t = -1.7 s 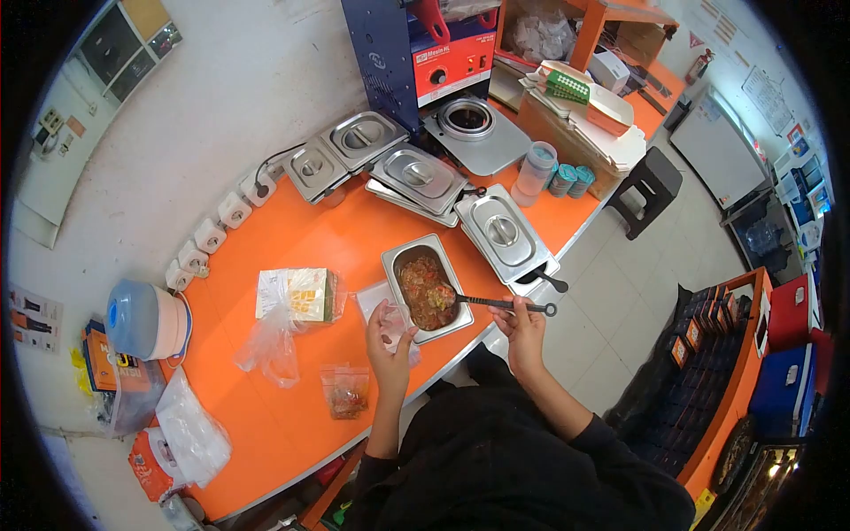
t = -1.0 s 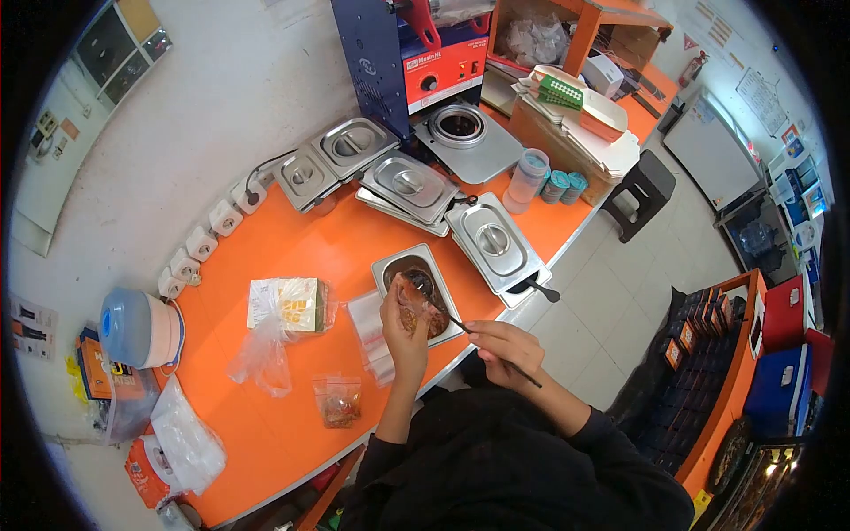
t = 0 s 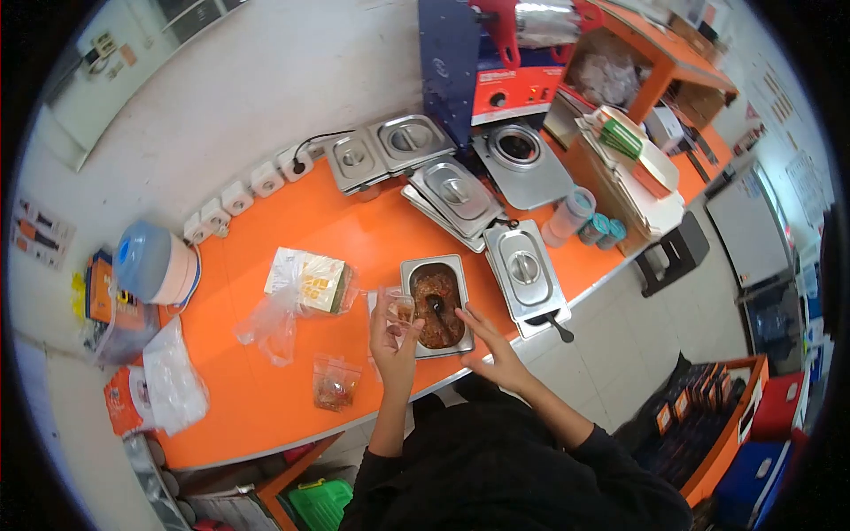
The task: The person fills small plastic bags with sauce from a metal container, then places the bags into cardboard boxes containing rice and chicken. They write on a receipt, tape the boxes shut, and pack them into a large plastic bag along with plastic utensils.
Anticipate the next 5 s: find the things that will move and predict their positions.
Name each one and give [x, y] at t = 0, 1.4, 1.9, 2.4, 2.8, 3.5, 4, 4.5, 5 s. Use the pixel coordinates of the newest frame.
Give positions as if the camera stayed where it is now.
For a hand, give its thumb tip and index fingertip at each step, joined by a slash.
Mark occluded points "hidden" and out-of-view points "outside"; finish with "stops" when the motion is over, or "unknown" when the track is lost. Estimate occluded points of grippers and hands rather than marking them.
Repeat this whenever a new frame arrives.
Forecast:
small plastic sauce bag: [398, 312] [349, 509] outside outside outside stops
bunch of small filled sauce bags: [335, 384] [315, 413] [333, 381] [304, 425] [328, 390] outside outside hidden outside
left hand: [421, 321]/[381, 291] [334, 528]/[334, 527] outside outside outside outside outside outside outside
right hand: [460, 352]/[460, 321] [352, 393]/[337, 385] [341, 371]/[336, 352] [314, 417]/[319, 411] [333, 380]/[337, 368] outside outside outside outside

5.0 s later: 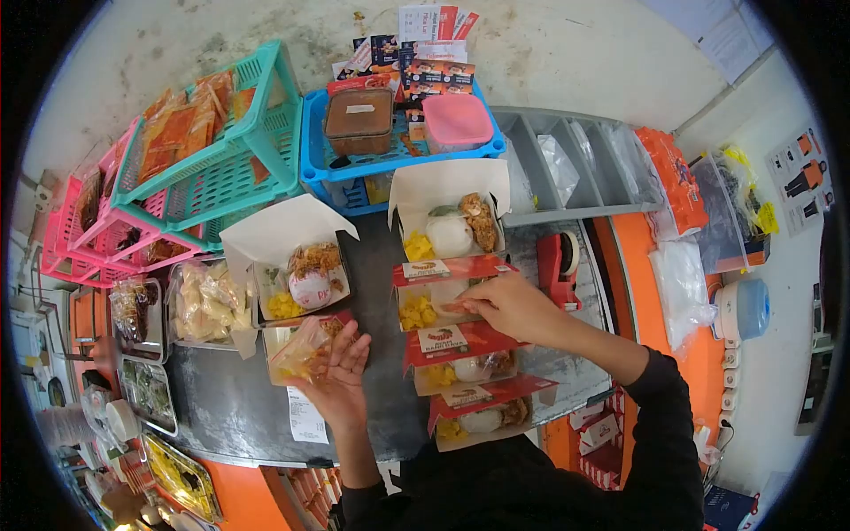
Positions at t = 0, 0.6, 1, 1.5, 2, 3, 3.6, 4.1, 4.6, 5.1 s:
bunch of small filled sauce bags: [305, 348] [441, 257] hidden hidden hidden hidden hidden hidden hidden hidden
black pen: hidden hidden hidden hidden hidden [439, 473] [342, 425] [340, 428] [347, 432] [477, 500]
left hand: [285, 374]/[321, 325] [404, 349]/[397, 317] [355, 499]/[349, 459] [343, 525]/[316, 508] [451, 457]/[458, 445] [317, 428]/[312, 399] [311, 435]/[295, 395] [311, 434]/[296, 395] [312, 435]/[296, 395] [414, 477]/[423, 463]
right hand: [471, 304]/[465, 300] [457, 260]/[453, 254] [467, 461]/[441, 446] [502, 488]/[487, 486] [562, 387]/[555, 381] [445, 470]/[431, 455] [316, 404]/[322, 416] [315, 410]/[322, 420] [318, 412]/[325, 422] [465, 479]/[467, 479]

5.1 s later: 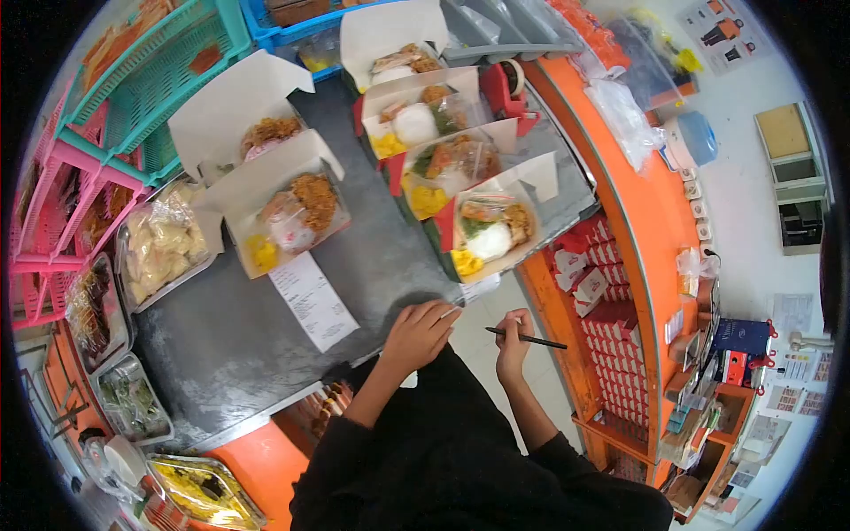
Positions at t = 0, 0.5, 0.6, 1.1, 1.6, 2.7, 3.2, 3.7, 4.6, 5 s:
black pen: [526, 339] [515, 303] [510, 288] [504, 319] [473, 302] [476, 301] [403, 279] [410, 267] [421, 247] [421, 247]
white paper receipt: [479, 287] [467, 298] [452, 291] [436, 268] [429, 262] hidden [486, 237] stops
red cardboard meal box: [491, 231] [491, 231] [491, 231] [491, 231] [491, 231] [491, 231] [491, 231] [494, 230] [486, 234] [471, 233]
left hand: [449, 333]/[453, 307] [461, 312]/[464, 289] [445, 317]/[449, 293] [442, 299]/[427, 256] [440, 310]/[418, 258] unknown
right hand: [503, 316]/[505, 315] [492, 313]/[480, 282] [489, 303]/[479, 274] [465, 302]/[473, 305] [443, 282]/[450, 291] [445, 282]/[453, 292] [398, 299]/[405, 282] [548, 180]/[560, 155] [546, 247]/[534, 210] [533, 241]/[521, 228]

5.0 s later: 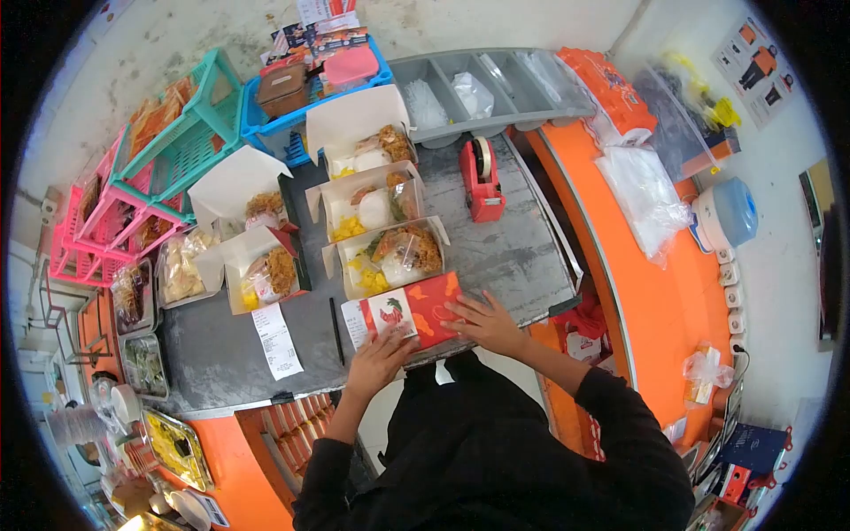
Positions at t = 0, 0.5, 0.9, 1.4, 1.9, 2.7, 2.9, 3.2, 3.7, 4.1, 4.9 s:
red cardboard meal box: [412, 316] [429, 308] [430, 307] [430, 307] [431, 306] [434, 312] [434, 312] [434, 312] hidden hidden hidden
red cardboard meal box: [390, 259] [390, 259] [390, 259] [390, 259] [390, 259] [394, 260] [393, 259] [415, 287] [435, 317] stops
left hand: [403, 356]/[408, 337] [441, 344]/[435, 333] [441, 340]/[438, 331] [441, 340]/[438, 333] [446, 338]/[438, 334] [348, 287]/[343, 285] [345, 284]/[344, 291] [358, 329]/[356, 332] [369, 334]/[333, 318] [379, 345]/[361, 315] [409, 360]/[404, 331]
right hand: [464, 335]/[443, 323] [512, 392]/[507, 390] [525, 349]/[529, 347] [501, 201]/[497, 206] [484, 303]/[485, 294] [451, 255]/[454, 240] [440, 258]/[447, 264] [479, 280]/[484, 283] [497, 288]/[487, 272] [496, 299]/[490, 273] [490, 331]/[471, 320]

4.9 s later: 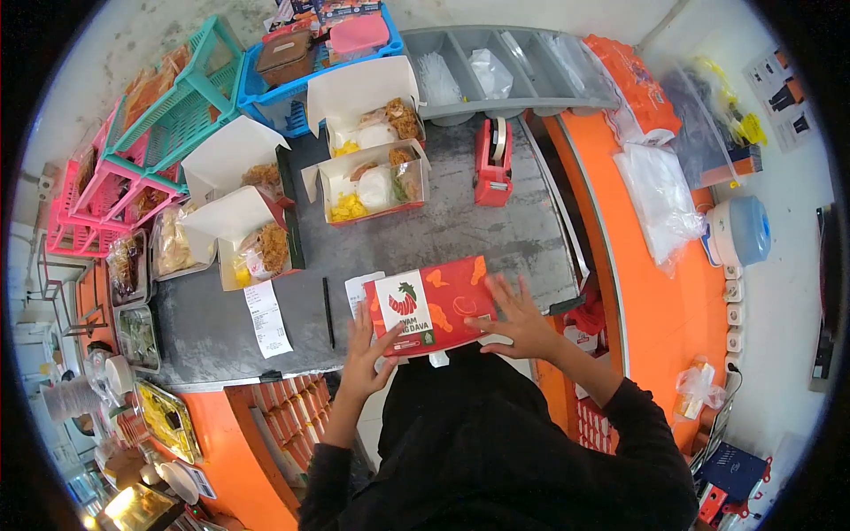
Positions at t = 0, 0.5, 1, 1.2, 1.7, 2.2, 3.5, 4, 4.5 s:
red cardboard meal box: [373, 185] [373, 185] [373, 185] [373, 185] [373, 185] [392, 202] [414, 272] [429, 314] [425, 322]
left hand: [399, 352]/[396, 323] [436, 344]/[433, 341] [444, 339]/[434, 336] [439, 343]/[447, 331] [337, 245]/[324, 232] [347, 231]/[349, 239] [341, 302]/[342, 317] [362, 337]/[336, 303] [395, 377]/[351, 320]
right hand: [487, 329]/[468, 317] [500, 179]/[499, 178] [506, 263]/[509, 253] [466, 331]/[508, 303] [459, 231]/[457, 215] [440, 203]/[449, 198] [496, 288]/[499, 304] [493, 301]/[486, 266] [488, 342]/[489, 284]

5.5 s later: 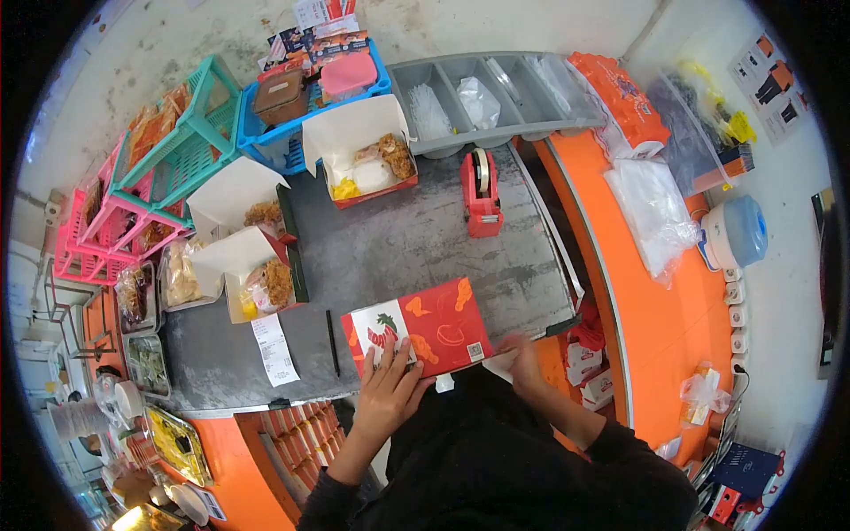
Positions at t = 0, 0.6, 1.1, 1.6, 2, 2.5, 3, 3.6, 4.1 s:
red cardboard meal box: [417, 333] [385, 269] [390, 271] [414, 268] [418, 303] [418, 303] [418, 303] hidden hidden
red cardboard meal box: [367, 165] [367, 165] [367, 165] [367, 165] [367, 165] [352, 175] [371, 251] [378, 266] [378, 258]
left hand: [428, 384]/[418, 366] [405, 306]/[394, 292] [406, 302]/[393, 294] [400, 305]/[413, 279] [304, 214]/[306, 206] [305, 209]/[306, 213] [294, 292]/[290, 286] [304, 288]/[270, 251] [358, 324]/[334, 279]
right hand: [486, 354]/[475, 347] [500, 231]/[504, 224] [493, 232]/[489, 235] [425, 286]/[473, 253] [453, 191]/[449, 179] [403, 170]/[414, 186] [461, 233]/[472, 233] [459, 196]/[443, 191] [446, 298]/[423, 252]

